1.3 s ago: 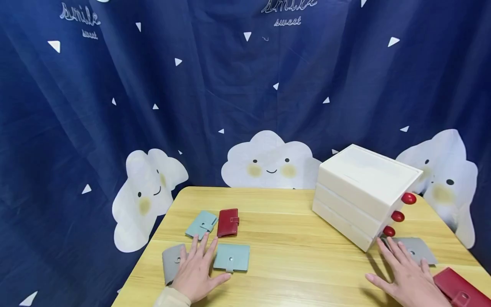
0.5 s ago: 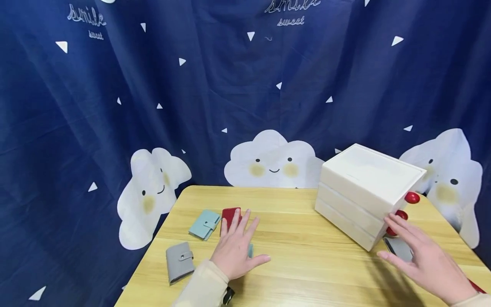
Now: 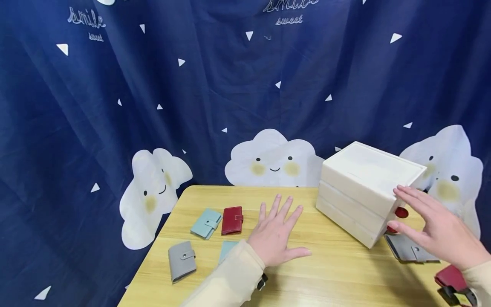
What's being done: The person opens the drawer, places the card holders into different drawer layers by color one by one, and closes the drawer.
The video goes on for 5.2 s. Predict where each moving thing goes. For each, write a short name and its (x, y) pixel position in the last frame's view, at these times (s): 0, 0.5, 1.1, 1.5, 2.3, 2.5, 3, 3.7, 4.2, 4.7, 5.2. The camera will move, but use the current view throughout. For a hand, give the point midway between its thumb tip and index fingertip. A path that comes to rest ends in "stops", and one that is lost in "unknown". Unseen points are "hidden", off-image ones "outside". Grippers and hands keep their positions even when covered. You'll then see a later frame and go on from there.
white drawer box with red knobs: (368, 194) (368, 194) (368, 194) (365, 192) (365, 192) (363, 193) (357, 194) (341, 195) (330, 193) (323, 193) (310, 191)
left hand: (307, 229) (339, 213) (369, 201) (379, 201) (379, 199) unknown
right hand: (393, 210) (395, 178) (391, 162) (391, 165) (391, 168) (388, 169) (379, 170) (360, 173) (348, 172) (338, 171) (322, 170)

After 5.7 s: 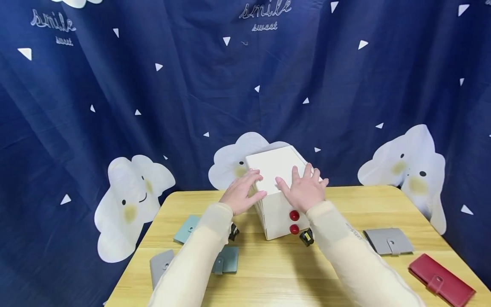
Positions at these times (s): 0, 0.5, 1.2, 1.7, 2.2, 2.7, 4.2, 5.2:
white drawer box with red knobs: (279, 191) (277, 191) (277, 190) (276, 189) (270, 189) (262, 186) (255, 186) (255, 187)
left hand: (264, 186) (265, 184) (280, 180) (274, 178) (264, 176) (254, 175) unknown
right hand: (286, 172) (284, 172) (285, 173) (280, 173) (271, 173) (262, 170) (255, 169) (254, 169)

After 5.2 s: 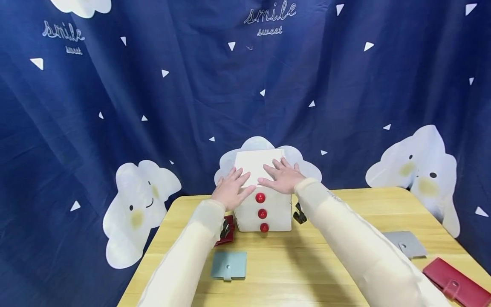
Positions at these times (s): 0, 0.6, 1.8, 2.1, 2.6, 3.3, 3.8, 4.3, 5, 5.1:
left hand: (251, 180) (247, 198) (265, 205) (265, 201) (264, 198) (263, 198) (265, 199) (265, 200) (266, 206) (266, 208)

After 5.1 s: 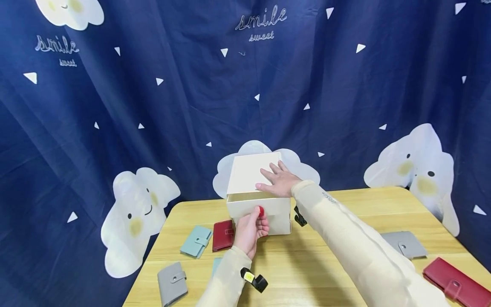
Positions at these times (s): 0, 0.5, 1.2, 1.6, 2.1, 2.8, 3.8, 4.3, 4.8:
left hand: (263, 213) (263, 223) (264, 237) (264, 243) (263, 250) (256, 253) (212, 245) (209, 242) (219, 251)

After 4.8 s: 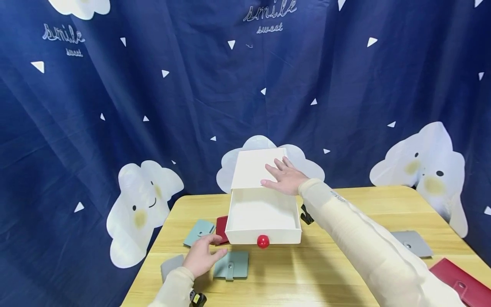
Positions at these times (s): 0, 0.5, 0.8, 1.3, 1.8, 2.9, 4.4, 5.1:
light teal card holder: (232, 265) (232, 265) (233, 264) (232, 262) (231, 262) (228, 265) (221, 264) (218, 252)
left hand: (223, 245) (229, 259) (229, 263) (229, 263) (229, 266) (225, 266) (220, 267) (213, 252)

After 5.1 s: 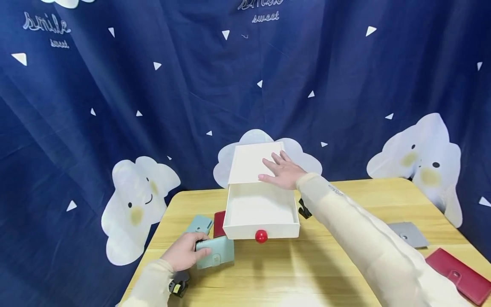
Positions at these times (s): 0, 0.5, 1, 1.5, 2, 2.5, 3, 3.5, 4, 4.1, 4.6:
light teal card holder: (215, 252) (207, 239) (202, 233) (197, 223) (197, 212) (216, 200) (236, 200) (246, 202) (257, 202) (259, 202) (270, 202)
left hand: (210, 249) (201, 233) (192, 225) (182, 217) (181, 205) (197, 195) (219, 193) (233, 193) (243, 192) (245, 192) (256, 193)

